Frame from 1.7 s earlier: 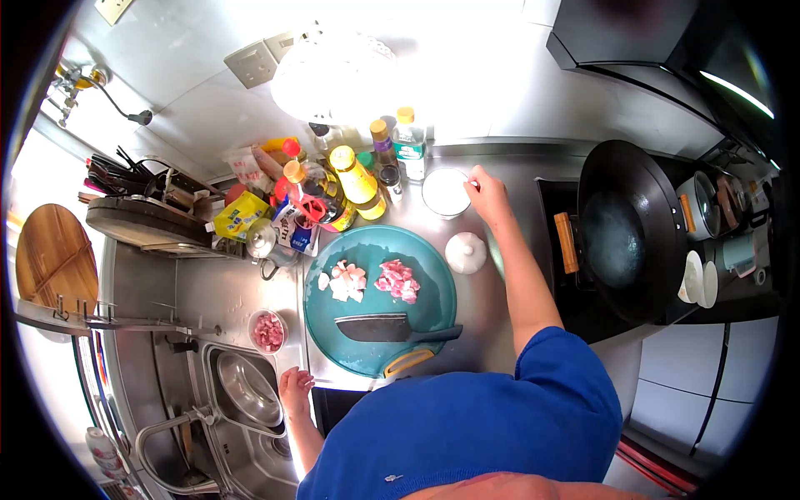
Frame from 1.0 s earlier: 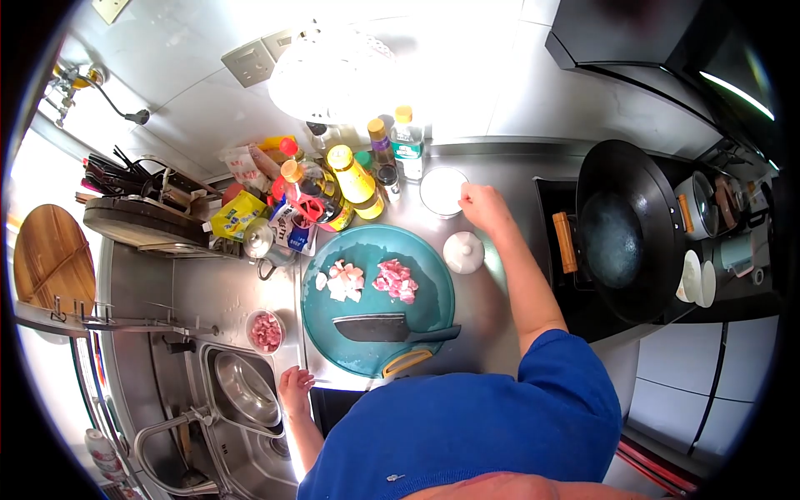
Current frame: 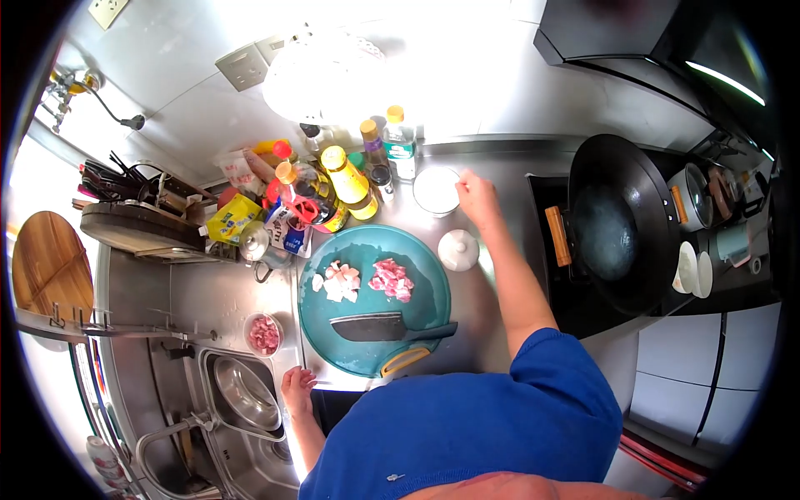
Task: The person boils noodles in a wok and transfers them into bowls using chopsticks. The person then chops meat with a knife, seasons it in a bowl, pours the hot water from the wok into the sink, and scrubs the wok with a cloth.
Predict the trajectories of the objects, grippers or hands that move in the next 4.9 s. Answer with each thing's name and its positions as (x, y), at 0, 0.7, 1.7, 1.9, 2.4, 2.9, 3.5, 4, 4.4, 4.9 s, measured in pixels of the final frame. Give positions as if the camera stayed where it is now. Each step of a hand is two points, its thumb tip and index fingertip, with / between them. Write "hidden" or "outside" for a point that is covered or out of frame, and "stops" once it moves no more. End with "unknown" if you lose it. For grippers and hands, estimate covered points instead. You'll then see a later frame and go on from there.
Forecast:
small white plastic spoon: (449, 185) (451, 198) (256, 336) (254, 338) (256, 337) (298, 305) (455, 202) stops
round white jar lid: (458, 250) (458, 250) (458, 250) (458, 250) (458, 250) (458, 250) (458, 250) (448, 241) (434, 189) (417, 203)
left hand: (295, 369)/(298, 367) (295, 368)/(298, 366) (287, 399)/(293, 398) (282, 404)/(288, 401) (268, 396)/(273, 393) (265, 387)/(268, 385) (285, 390)/(287, 390) (292, 395)/(295, 394) (281, 397)/(284, 394) (258, 337)/(258, 326)
right hand: (458, 186)/(462, 187) (461, 199)/(464, 202) (267, 320)/(272, 321) (264, 323)/(267, 323) (267, 323)/(270, 322) (320, 294)/(325, 296) (458, 225)/(469, 220) (456, 236)/(464, 228) (431, 176)/(443, 173) (452, 251)/(459, 240)

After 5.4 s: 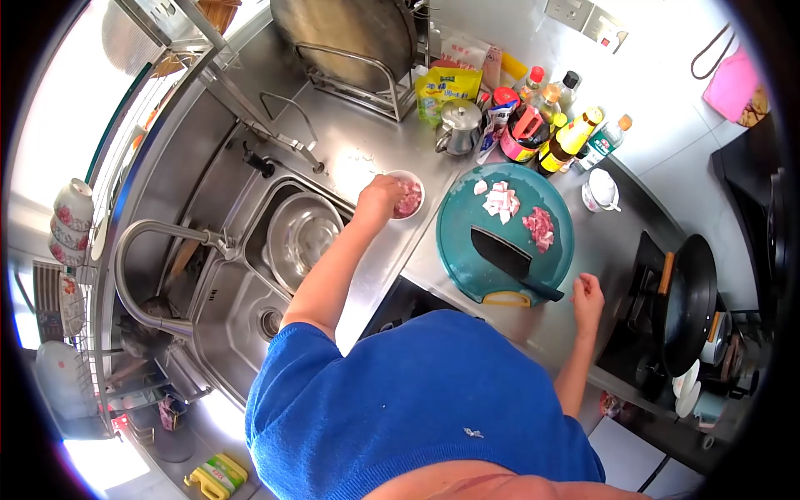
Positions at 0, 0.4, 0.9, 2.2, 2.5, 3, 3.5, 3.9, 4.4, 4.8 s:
left hand: (399, 198)/(401, 194) (400, 209)/(405, 188) (400, 196)/(412, 183) (402, 197)/(409, 184) (400, 203)/(412, 186) (401, 199)/(410, 186) (399, 190)/(407, 181) (401, 200)/(409, 181) (396, 200)/(405, 176) (398, 197)/(407, 182)
right hand: (576, 279)/(579, 275) (523, 264)/(527, 259) (524, 283)/(526, 279) (517, 291)/(516, 289) (519, 292)/(518, 290) (517, 296)/(516, 294) stops

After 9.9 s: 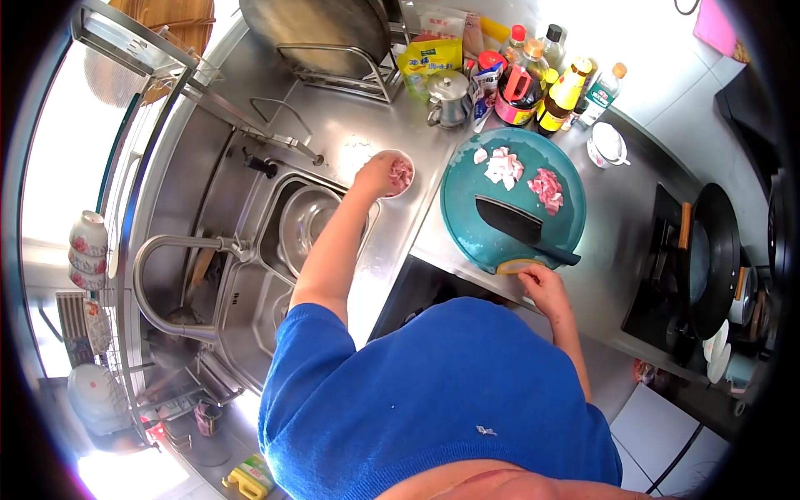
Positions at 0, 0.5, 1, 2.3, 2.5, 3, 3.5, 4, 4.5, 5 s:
left hand: (394, 182)/(397, 167) (390, 177)/(391, 152) (398, 175)/(403, 167) (398, 169)/(401, 163) (389, 174)/(391, 158) (400, 175)/(401, 170) (396, 168)/(397, 163) (291, 226)/(304, 207) (251, 348)/(258, 326) (246, 322)/(256, 304)
right hand: (522, 276)/(521, 275) (524, 275)/(523, 274) (521, 274)/(521, 272) (527, 277)/(526, 274) (530, 277)/(528, 275) (523, 273)/(522, 271) (504, 281)/(503, 278) (482, 281)/(481, 281) (262, 279)/(256, 271) (247, 251)/(248, 242)

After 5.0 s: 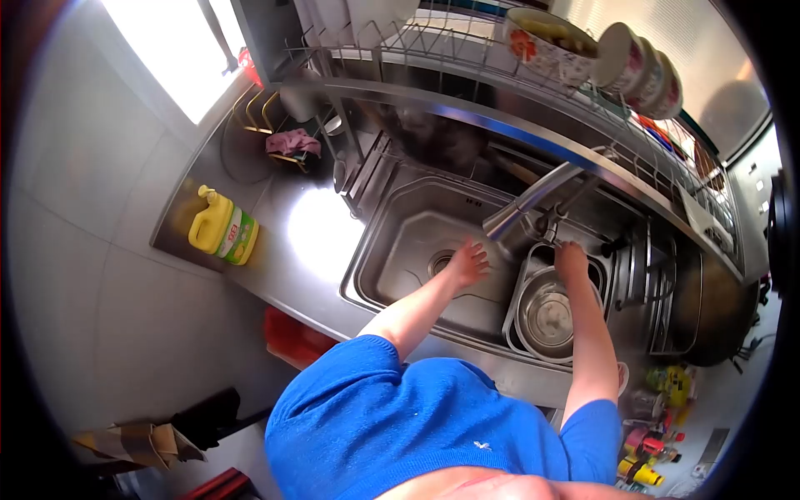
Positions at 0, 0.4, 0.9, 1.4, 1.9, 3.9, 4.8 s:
left hand: (468, 236)/(483, 243) (466, 231)/(476, 239) (464, 219)/(478, 216) (487, 239)/(494, 241) (487, 252)/(489, 247) (475, 239)/(469, 238) (462, 272)/(461, 273)
right hand: (557, 249)/(563, 248) (488, 271)/(498, 252) (465, 234)/(470, 218) (508, 263)/(506, 250) (477, 230)/(473, 241) (504, 251)/(508, 240) (552, 259)/(552, 255)

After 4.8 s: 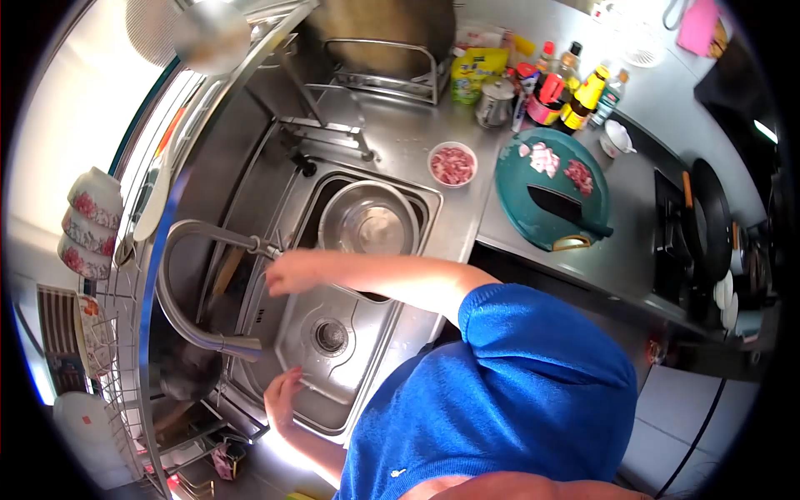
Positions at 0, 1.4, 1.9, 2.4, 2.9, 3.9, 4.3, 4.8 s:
small white bowl of chopped meat: (452, 165) (487, 173) (566, 224) (662, 364) (716, 387) (733, 323) stops
left hand: (295, 376)/(298, 374) (488, 188)/(484, 166) (571, 250)/(560, 218) (656, 363)/(659, 348) (714, 386)/(714, 382) (721, 369)/(719, 369) (627, 372)/(622, 362) (688, 363)/(686, 356)
right hand: (276, 293)/(277, 285) (581, 409)/(579, 408) (550, 445)/(546, 447) (584, 432)/(579, 432) (556, 463)/(554, 464) (673, 420)/(671, 419) (713, 363)/(715, 360) (722, 337)/(731, 322)

